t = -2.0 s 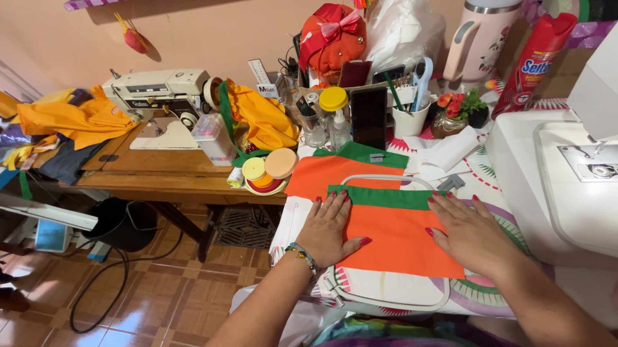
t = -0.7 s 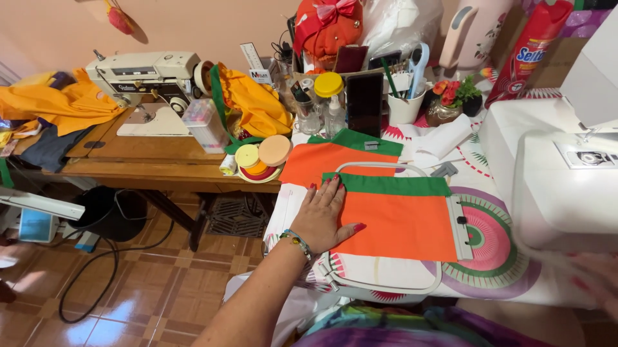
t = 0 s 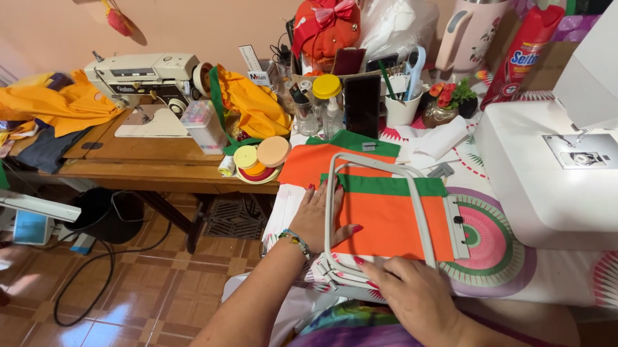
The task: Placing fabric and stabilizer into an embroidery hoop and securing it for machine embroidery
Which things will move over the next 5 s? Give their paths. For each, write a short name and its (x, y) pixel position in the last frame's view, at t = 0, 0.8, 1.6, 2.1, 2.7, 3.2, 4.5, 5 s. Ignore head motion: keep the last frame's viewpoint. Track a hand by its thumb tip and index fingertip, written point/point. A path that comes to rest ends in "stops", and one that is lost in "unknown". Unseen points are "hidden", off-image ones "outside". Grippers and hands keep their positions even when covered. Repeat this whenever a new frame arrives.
left hand: (359, 226)/(341, 189) (358, 228)/(339, 185) (335, 203)/(340, 185) (324, 201)/(334, 181) (334, 193)/(335, 181) (335, 199)/(331, 181) (340, 198)/(334, 185) (337, 209)/(336, 188)
right hand: (384, 279)/(363, 263) (421, 211)/(415, 190) stops

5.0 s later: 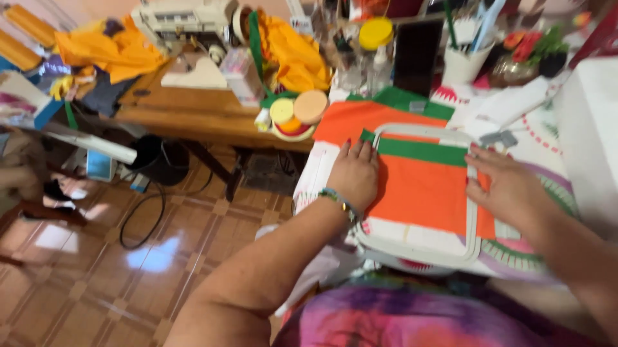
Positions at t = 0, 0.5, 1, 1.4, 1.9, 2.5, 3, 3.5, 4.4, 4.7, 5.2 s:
small gray hoop clip: (491, 139) (491, 139) (491, 139) (492, 133) (505, 110) (398, 126) (397, 142) (356, 180) (358, 178) stops
left hand: (373, 169)/(374, 147) (369, 191)/(369, 162) (370, 188)/(371, 162) (366, 176)/(364, 180) (376, 214)/(355, 188) (367, 204)/(357, 198) (366, 206)/(358, 190) (368, 207)/(350, 192) (369, 201)/(355, 178) (369, 202)/(356, 179) (368, 200)/(362, 179)
right hand: (471, 182)/(466, 157) (470, 182)/(467, 155) (448, 199)/(443, 179) (507, 135)/(490, 126) (511, 122)/(508, 99) (409, 137)/(396, 120) (409, 147)/(399, 136) (372, 175)/(358, 177) (374, 179)/(354, 171) (378, 177)/(355, 174) (377, 176)/(361, 175)

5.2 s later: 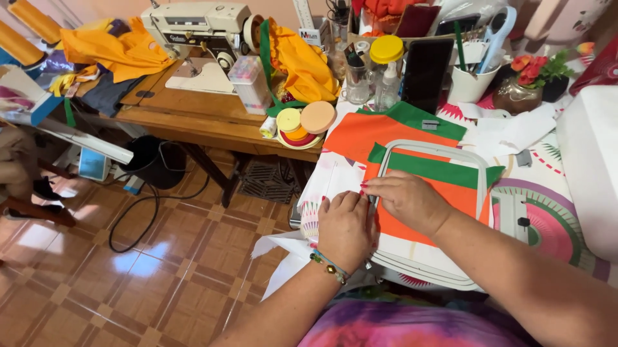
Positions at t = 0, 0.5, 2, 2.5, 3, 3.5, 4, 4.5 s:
inner embroidery hoop frame: (430, 211) (424, 209) (413, 207) (411, 209) (410, 210) (409, 208) (408, 208) (415, 212)
small gray hoop clip: (523, 158) hidden (546, 148) (501, 189) (473, 221) (467, 230) (465, 224) (472, 231)
left hand: (373, 217)/(367, 196) (374, 219)/(368, 196) (476, 267)/(477, 233) (471, 273)/(473, 237) (471, 274)/(470, 246) (467, 279)/(468, 255) (462, 277)/(465, 261) (337, 252)/(328, 277)
right hand: (382, 193)/(366, 191) (451, 160)/(443, 151) (541, 173)/(536, 161) (505, 193)/(499, 188) (490, 232)/(477, 226) (492, 234)/(476, 233) (479, 231)/(484, 236) (504, 322)/(490, 329)

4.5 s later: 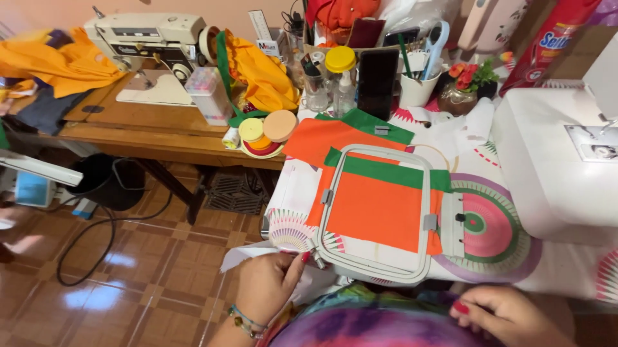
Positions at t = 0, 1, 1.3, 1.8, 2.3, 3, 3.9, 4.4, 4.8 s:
orange fabric piece with green band: (379, 201) (386, 212) (392, 211) (394, 214) (390, 219) stops
inner embroidery hoop frame: (377, 209) (382, 217) (387, 214) (393, 218) (387, 221) stops
outer embroidery hoop with bracket: (379, 214) (388, 226) (394, 223) (398, 225) (392, 229) stops
small gray hoop clip: (327, 197) (331, 210) (335, 207) (340, 213) (334, 215) stops
small gray hoop clip: (430, 222) (430, 224) (437, 220) (445, 223) stops
left hand: (307, 255)/(301, 281) (333, 256)/(331, 284) (330, 255)/(329, 259) (330, 263)/(330, 273) (342, 277)/(337, 296) (337, 280)/(342, 293) (338, 275)/(337, 291) (336, 273)/(346, 289) (344, 279)/(344, 294)
right hand: (464, 302)/(453, 310) (417, 273)/(415, 289) (423, 273)/(419, 283) (437, 276)/(431, 293) (429, 280)/(416, 296) (430, 280)/(421, 297) (431, 279)/(419, 296) (433, 282)/(429, 285) (432, 281)/(433, 292)

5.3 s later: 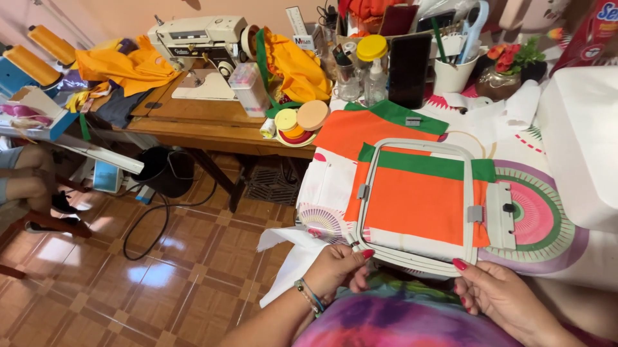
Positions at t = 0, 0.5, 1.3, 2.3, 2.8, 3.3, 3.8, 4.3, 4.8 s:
left hand: (367, 254)/(363, 274) (370, 254)/(367, 273) (365, 253)/(369, 263) (364, 246)/(374, 268) (369, 246)/(364, 271) (368, 247)/(369, 278) (367, 250)/(372, 277) (368, 249)/(378, 271) (367, 250)/(378, 272)

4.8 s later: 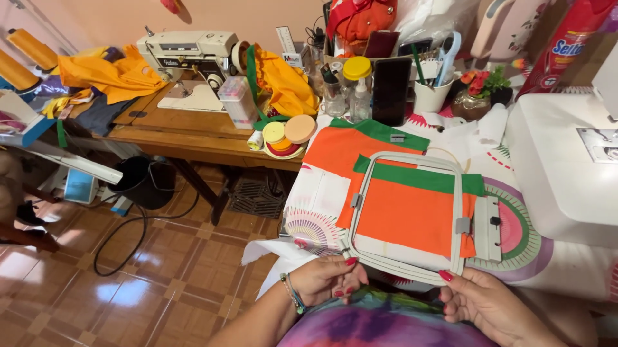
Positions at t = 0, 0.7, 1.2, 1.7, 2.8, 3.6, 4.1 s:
orange fabric piece with green band: (409, 207) (411, 207) (443, 191) (573, 188) (556, 182) (557, 174) (582, 190)
inner embroidery hoop frame: (408, 212) (409, 212) (442, 202) (568, 198) (572, 193) (577, 197) (584, 203)
outer embroidery hoop with bracket: (411, 217) (412, 217) (446, 208) (571, 205) (572, 200) (578, 204) (588, 209)
small gray hoop clip: (357, 200) (358, 198) (377, 195) (490, 174) (491, 178) (496, 185) (499, 181)
small gray hoop clip: (463, 226) (463, 226) (512, 208) outside hidden hidden outside
black-handled scissors: hidden hidden outside outside outside (417, 159) (417, 159)
left hand: (355, 261)/(365, 283) (359, 255)/(362, 280) (376, 232)/(373, 253) (502, 215)/(512, 218) (498, 235)/(508, 222) (501, 247)/(499, 229) (494, 238)/(496, 211)
right hand: (448, 279)/(440, 281) (446, 278)/(437, 280) (496, 276)/(481, 273) outside/(603, 288) (583, 182)/(541, 154) (546, 203)/(520, 203) outside

